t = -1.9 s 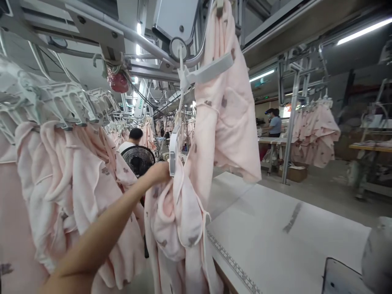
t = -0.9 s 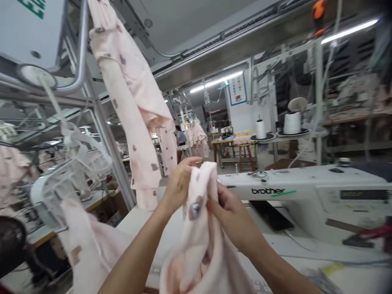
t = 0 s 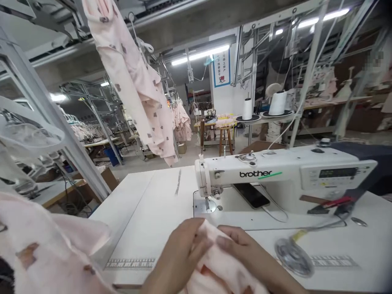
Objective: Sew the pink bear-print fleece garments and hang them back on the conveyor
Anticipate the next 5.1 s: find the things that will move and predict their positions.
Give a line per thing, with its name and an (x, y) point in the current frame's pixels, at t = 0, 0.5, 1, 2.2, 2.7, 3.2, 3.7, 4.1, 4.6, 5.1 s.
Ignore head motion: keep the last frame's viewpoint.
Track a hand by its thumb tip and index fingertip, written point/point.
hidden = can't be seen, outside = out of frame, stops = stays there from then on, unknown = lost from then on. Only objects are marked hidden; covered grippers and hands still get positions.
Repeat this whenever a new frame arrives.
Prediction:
pink bear-print fleece garment: (217, 265) (224, 260) (223, 273) hidden (203, 211) (210, 230) (212, 251) (214, 249) (211, 238) (211, 245)
left hand: (200, 235)/(203, 226) (218, 231)/(218, 224) (214, 252)/(223, 246) unknown
right hand: (218, 237)/(213, 247) (227, 230)/(219, 227) (221, 239)/(226, 249) unknown

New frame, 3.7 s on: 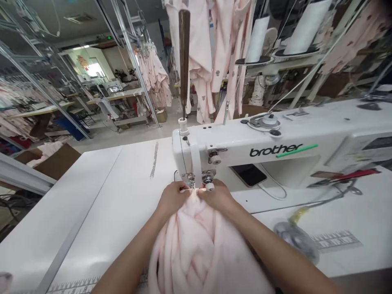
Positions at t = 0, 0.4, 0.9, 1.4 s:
pink bear-print fleece garment: (199, 249) (201, 247) (197, 232) (198, 240)
right hand: (200, 191)/(201, 192) (205, 190)/(202, 189) (204, 187)/(202, 189) (204, 185)/(203, 188)

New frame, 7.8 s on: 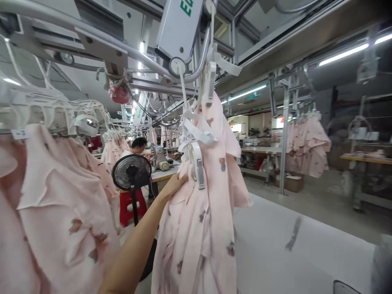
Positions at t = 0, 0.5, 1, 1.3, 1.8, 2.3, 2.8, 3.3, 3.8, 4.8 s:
pink bear-print fleece garment: (178, 233) (157, 239) (136, 210) outside outside hidden hidden outside outside outside
left hand: (190, 175)/(192, 174) (167, 167)/(164, 166) (102, 68)/(150, 81) (294, 109)/(325, 143) outside outside outside outside outside outside

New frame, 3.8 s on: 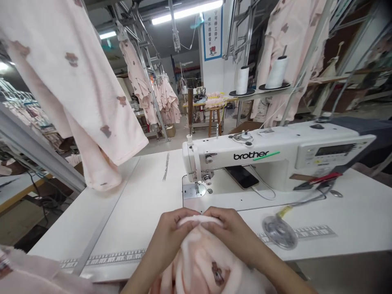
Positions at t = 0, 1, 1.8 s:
pink bear-print fleece garment: (202, 260) (203, 235) (203, 241)
left hand: (198, 217)/(201, 214) (195, 188)/(196, 191) (194, 187)/(196, 188)
right hand: (204, 219)/(204, 226) (208, 190)/(208, 192) (208, 188)/(207, 191)

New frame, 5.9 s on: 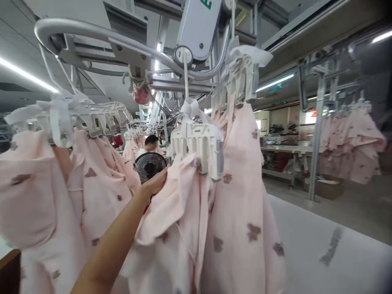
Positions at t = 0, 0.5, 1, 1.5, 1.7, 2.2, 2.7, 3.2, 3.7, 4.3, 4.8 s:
pink bear-print fleece garment: hidden (189, 227) (224, 224) outside outside hidden hidden hidden hidden outside outside

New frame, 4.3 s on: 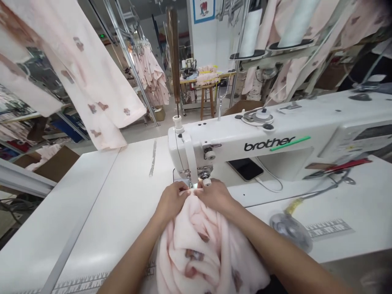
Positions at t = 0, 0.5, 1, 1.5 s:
pink bear-print fleece garment: (202, 249) (197, 230) stops
left hand: (189, 191)/(190, 193) (187, 185)/(190, 188) (187, 185)/(190, 186) (185, 183)/(190, 182)
right hand: (198, 189)/(200, 192) (200, 185)/(202, 191) (206, 183)/(202, 188) (206, 181)/(203, 185)

